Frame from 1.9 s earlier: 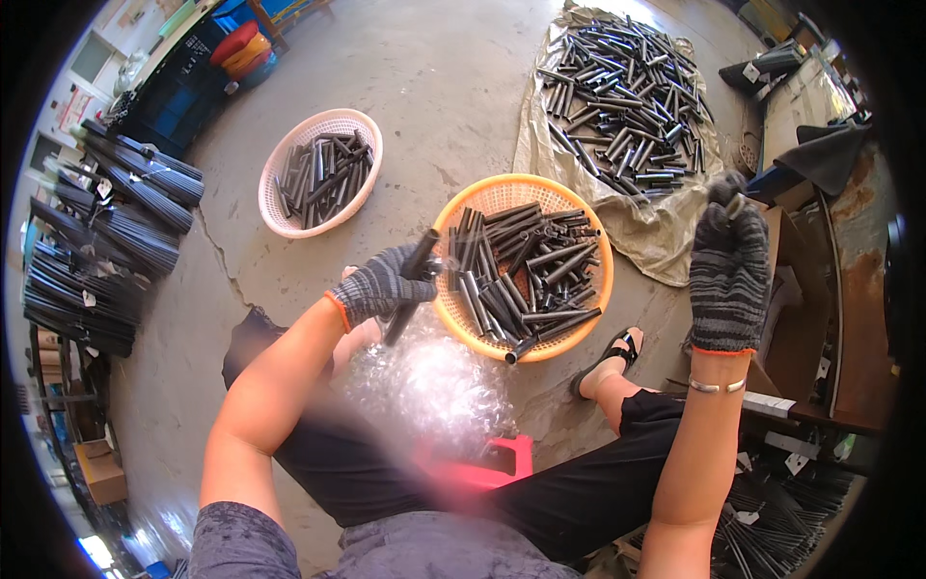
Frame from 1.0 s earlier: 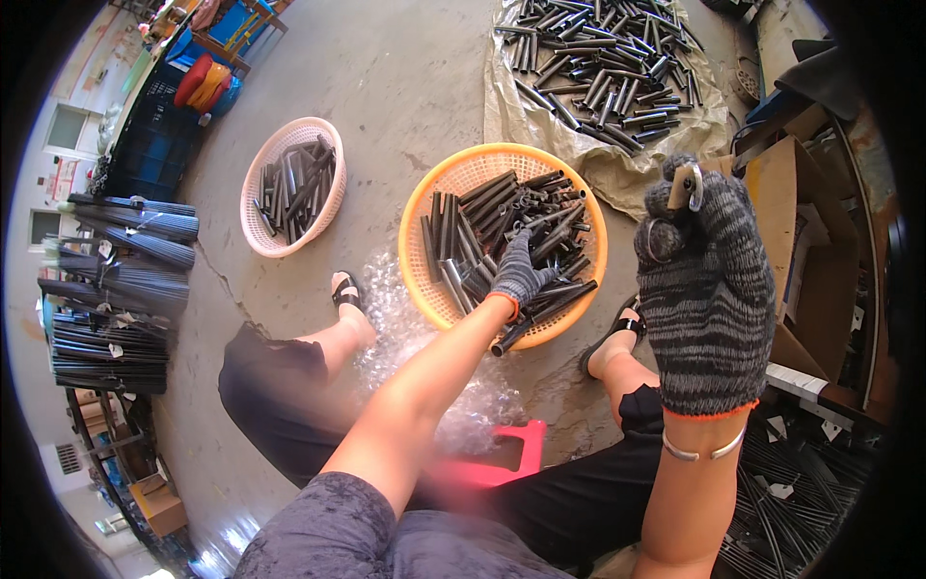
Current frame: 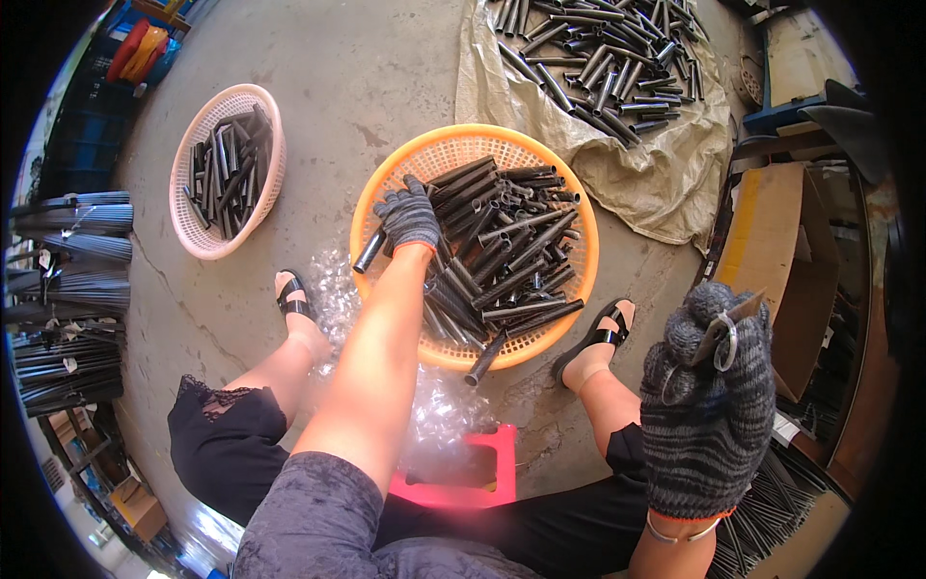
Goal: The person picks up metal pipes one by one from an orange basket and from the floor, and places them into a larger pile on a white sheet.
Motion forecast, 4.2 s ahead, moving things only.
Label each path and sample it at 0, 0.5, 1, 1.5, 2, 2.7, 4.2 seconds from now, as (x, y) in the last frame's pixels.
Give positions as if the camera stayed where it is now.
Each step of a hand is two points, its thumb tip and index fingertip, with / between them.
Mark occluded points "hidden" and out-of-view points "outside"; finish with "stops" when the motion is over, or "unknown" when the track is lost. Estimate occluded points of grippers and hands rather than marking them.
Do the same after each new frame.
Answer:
small flat metal scraper blade: (723, 327) (587, 347) (340, 414) (353, 373) hidden hidden (487, 518)
bunch of black metal pipes: (388, 234) (393, 222) (281, 376) (242, 356) (325, 400) (370, 412) (351, 391)
left hand: (416, 201)/(405, 179) (415, 229)/(411, 203) (333, 411)/(304, 358) (163, 327)/(164, 299) (363, 425)/(367, 386) (400, 436)/(382, 403) (381, 409)/(404, 373)
right hand: (698, 339)/(704, 310) (615, 343)/(619, 326) (355, 408)/(339, 398) (355, 390)/(368, 373) (373, 447)/(335, 409) (420, 460)/(418, 463) (472, 509)/(500, 522)

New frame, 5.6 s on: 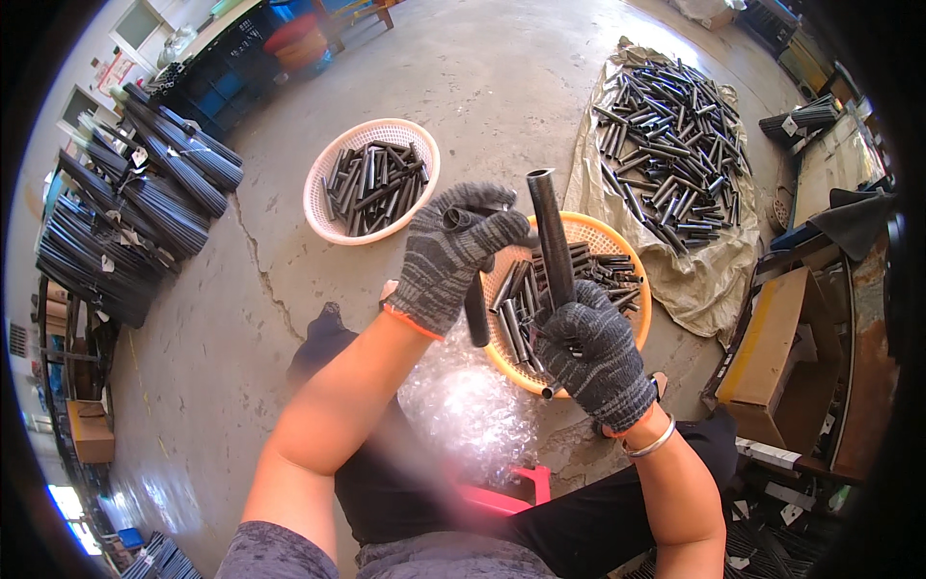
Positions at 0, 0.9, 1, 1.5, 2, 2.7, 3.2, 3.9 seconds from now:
small flat metal scraper blade: hidden hidden hidden hidden (619, 274) (574, 331) (540, 369) (602, 270)
bunch of black metal pipes: (521, 261) (539, 300) (543, 309) (541, 322) (484, 248) (426, 165) (515, 288) (560, 294)
left hand: (524, 225)/(518, 203) (563, 319)/(555, 299) (565, 322)/(557, 303) (550, 334)/(556, 314) (487, 202)/(497, 192) (380, 155)/(396, 151) (534, 279)/(539, 237) (576, 318)/(579, 284)
right hand: (542, 344)/(547, 336) (591, 311)/(591, 293) (590, 311)/(591, 293) (595, 302)/(596, 290) (612, 311)/(626, 299) (523, 374)/(540, 361) (540, 380)/(550, 364) (607, 297)/(609, 282)

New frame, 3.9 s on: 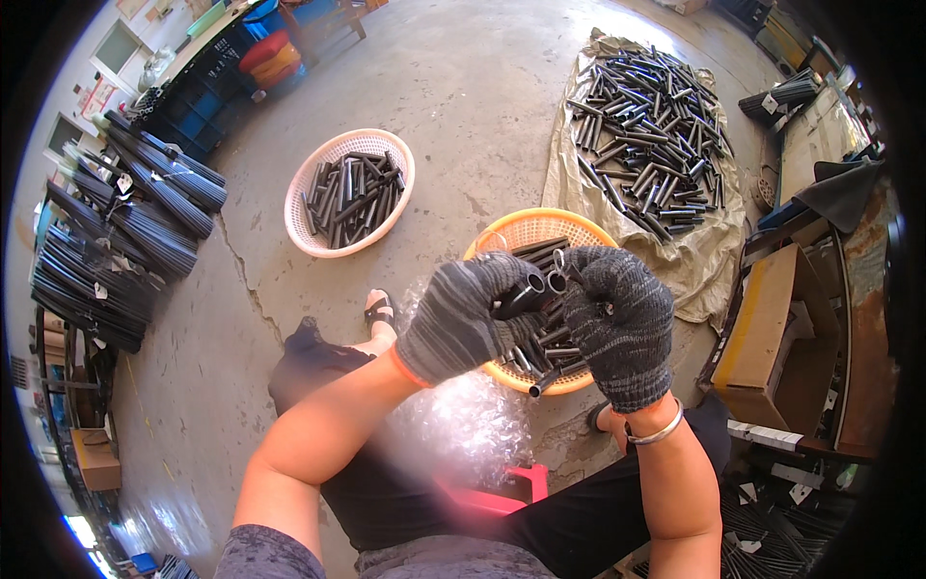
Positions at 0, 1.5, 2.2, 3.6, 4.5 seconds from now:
small flat metal scraper blade: (563, 265) (687, 235) (762, 262) (695, 286) (633, 262)
bunch of black metal pipes: (524, 292) (492, 310) (559, 291) hidden hidden
left hand: (543, 316)/(542, 282) (505, 344)/(519, 322) (566, 313)/(570, 299) (494, 293)/(504, 280) (499, 312)/(510, 294)
right hand: (571, 292)/(571, 277) (689, 244)/(696, 230) (762, 280)/(763, 263) (664, 324)/(684, 281) (638, 259)/(636, 258)

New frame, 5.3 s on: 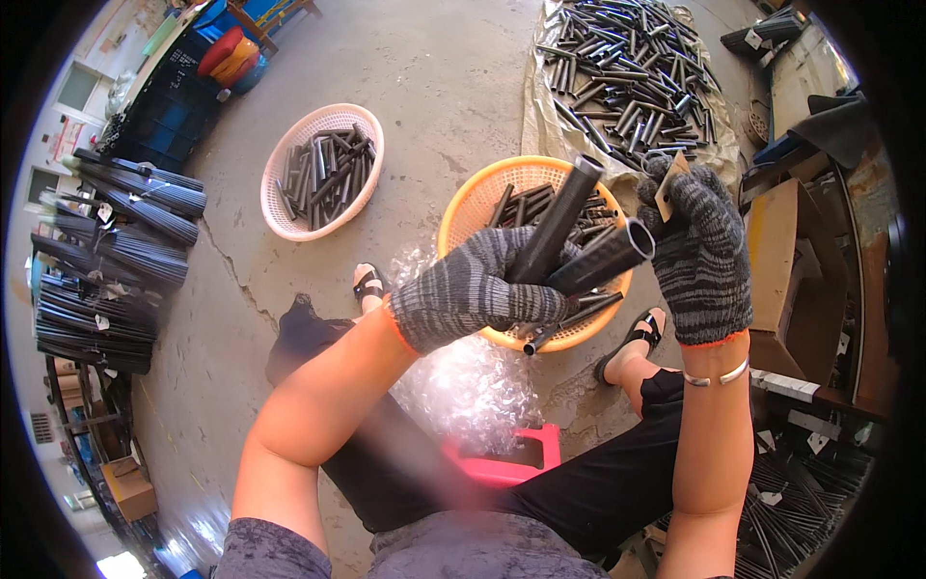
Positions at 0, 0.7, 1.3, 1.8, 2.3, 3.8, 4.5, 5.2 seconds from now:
small flat metal scraper blade: (671, 185) (689, 204) (550, 282) hidden hidden hidden (565, 253) (545, 256)
bunch of black metal pipes: (572, 243) (576, 286) (462, 185) (418, 206) (500, 285) (492, 303) (518, 262) (505, 274)
left hand: (571, 316)/(589, 271) (557, 336)/(565, 297) (496, 210)/(505, 180) (401, 207)/(395, 183) (506, 333)/(516, 272) (495, 367)/(527, 325) (528, 318)/(524, 267) (525, 298)/(528, 266)
right hand: (684, 192)/(679, 171) (688, 219)/(685, 200) (558, 285)/(561, 267) (571, 272)/(573, 261) (529, 309)/(517, 294) (551, 272)/(554, 256) (574, 270)/(588, 252) (550, 278)/(551, 255)

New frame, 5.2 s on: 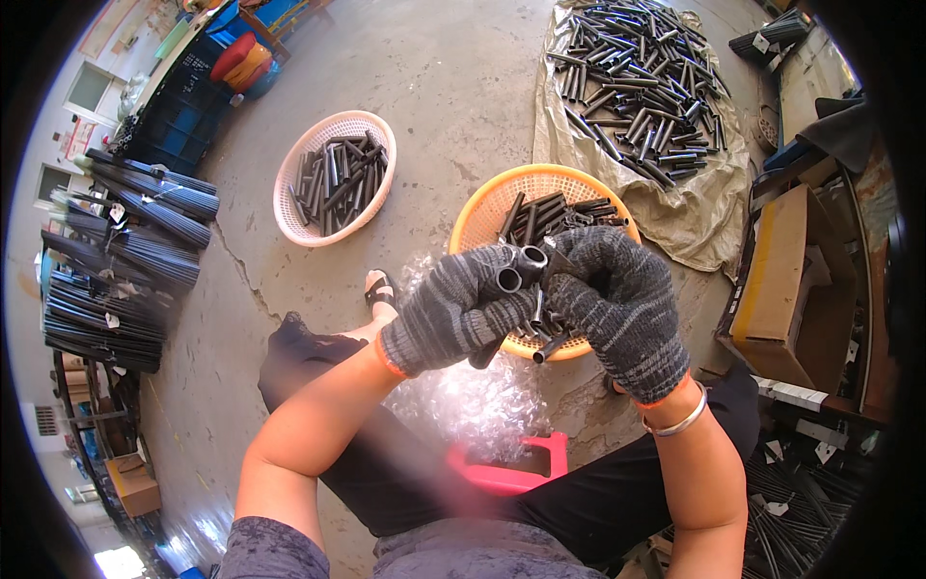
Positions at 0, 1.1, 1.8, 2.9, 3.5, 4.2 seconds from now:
small flat metal scraper blade: (553, 265) (562, 266) (717, 182) (705, 254) (700, 254) (691, 227)
bunch of black metal pipes: (514, 282) (525, 314) (477, 276) (495, 291) hidden hidden
left hand: (533, 307)/(537, 275) (532, 351)/(540, 334) (501, 266)/(496, 262) (504, 271)/(514, 266) (492, 269)/(508, 267) (470, 283)/(474, 275)
right hand: (558, 287)/(559, 264) (573, 265)/(581, 252) (716, 205)/(714, 185) (687, 295)/(701, 252) (675, 302)/(690, 255) (667, 297)/(685, 245)

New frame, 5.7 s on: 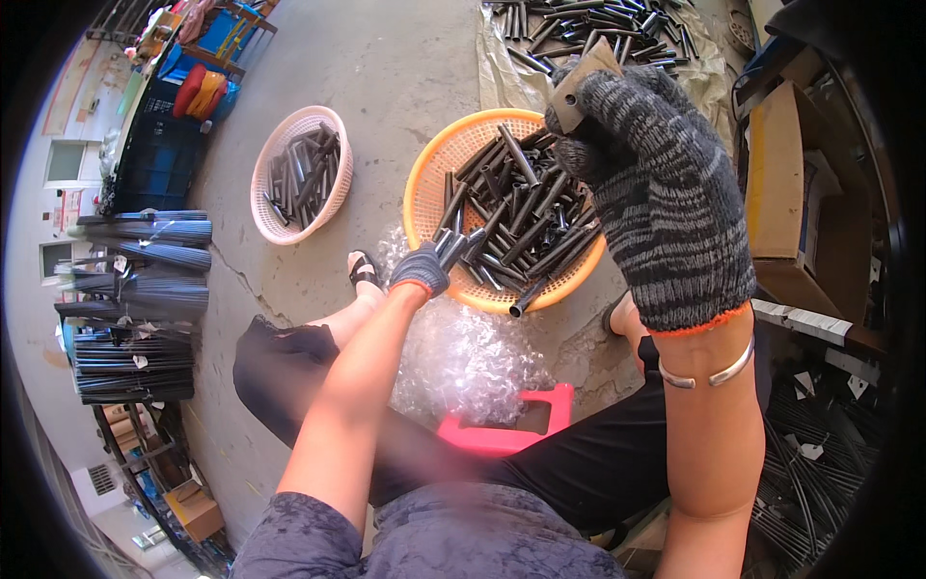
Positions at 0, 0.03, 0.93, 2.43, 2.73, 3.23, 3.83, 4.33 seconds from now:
small flat metal scraper blade: (583, 83) (584, 83) (555, 93) (388, 155) (360, 165) hidden hidden hidden
bunch of black metal pipes: (450, 249) (449, 249) (471, 265) (349, 184) (365, 180) (388, 173) (351, 189) (402, 216)
left hand: (442, 276)/(431, 259) (442, 278)/(430, 260) (491, 290)/(480, 285) (374, 220)/(377, 173) (394, 214)/(376, 168) (405, 208)/(386, 168) (387, 214)/(378, 174) (411, 282)/(446, 222)
right hand: (579, 143)/(579, 86) (583, 142)/(582, 87) (568, 139)/(550, 112) (399, 178)/(392, 165) (373, 185)/(373, 165) (387, 169)/(376, 139) (407, 158)/(397, 146) (412, 142)/(410, 132)

